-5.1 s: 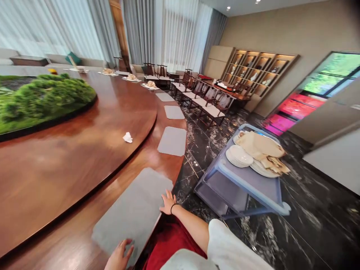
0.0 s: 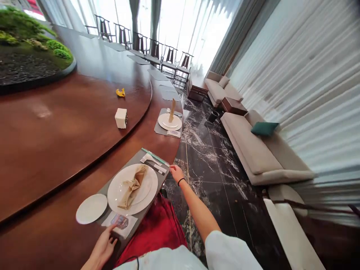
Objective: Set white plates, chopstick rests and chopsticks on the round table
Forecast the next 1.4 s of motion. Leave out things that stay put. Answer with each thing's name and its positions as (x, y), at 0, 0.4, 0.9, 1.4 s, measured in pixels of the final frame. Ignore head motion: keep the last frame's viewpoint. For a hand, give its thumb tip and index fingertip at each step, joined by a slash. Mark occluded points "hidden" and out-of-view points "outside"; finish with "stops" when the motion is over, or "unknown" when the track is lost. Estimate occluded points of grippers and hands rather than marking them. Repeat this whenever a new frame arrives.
grey placemat with plates, folded napkin and chopsticks: (133, 191) (135, 196) (135, 196) (141, 191)
right hand: (172, 170)/(170, 169) (160, 155)/(158, 156) (159, 157)/(159, 159) (163, 154)/(163, 155)

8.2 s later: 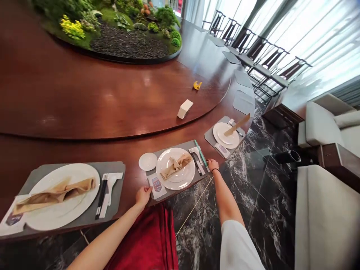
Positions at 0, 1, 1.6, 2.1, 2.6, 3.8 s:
left hand: (151, 187)/(150, 189) (136, 204)/(138, 205) outside outside outside outside
right hand: (210, 161)/(207, 160) (153, 192)/(157, 182) outside outside outside outside

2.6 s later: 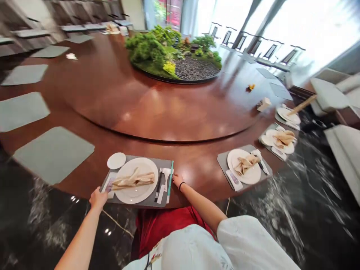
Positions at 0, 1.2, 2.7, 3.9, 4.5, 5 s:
grey placemat with plates, folded napkin and chopsticks: (137, 181) (137, 184) (175, 184) (178, 180) stops
left hand: (109, 187)/(100, 186) (114, 188)/(108, 192) (153, 192)/(148, 193) (141, 189)/(139, 185) (26, 201)/(41, 197) (20, 154)/(15, 146)
right hand: (170, 176)/(170, 178) (176, 179)/(175, 181) (208, 177)/(208, 178) (209, 170)/(209, 167) unknown

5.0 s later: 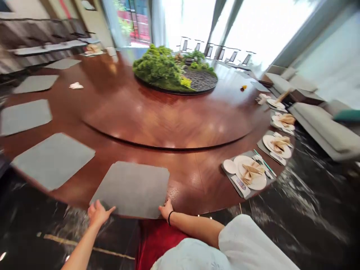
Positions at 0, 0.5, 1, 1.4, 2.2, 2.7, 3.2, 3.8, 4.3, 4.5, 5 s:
empty grey placemat: (132, 190) (150, 191) (173, 191) (176, 192) (180, 190) (185, 188) (194, 186) stops
empty grey placemat: (54, 159) (54, 159) (54, 159) (54, 159) (54, 159) (54, 159) (54, 159) (54, 159) (48, 155) (38, 152) (74, 168)
left hand: (114, 205)/(98, 200) (130, 211)/(126, 196) (153, 215)/(148, 199) (155, 216)/(151, 199) (159, 213)/(155, 196) (161, 214)/(160, 197) (92, 252)/(97, 242) (15, 220)/(27, 215) (24, 162)/(19, 151) unknown

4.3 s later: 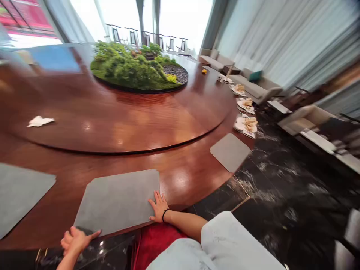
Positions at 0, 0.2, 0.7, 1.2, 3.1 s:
empty grey placemat: (119, 201) (114, 202) (150, 194) (172, 187) (187, 180)
right hand: (149, 220)/(148, 199) (149, 224)/(151, 203) (186, 211)/(186, 194) (208, 198)/(206, 185) (219, 187)/(214, 181)

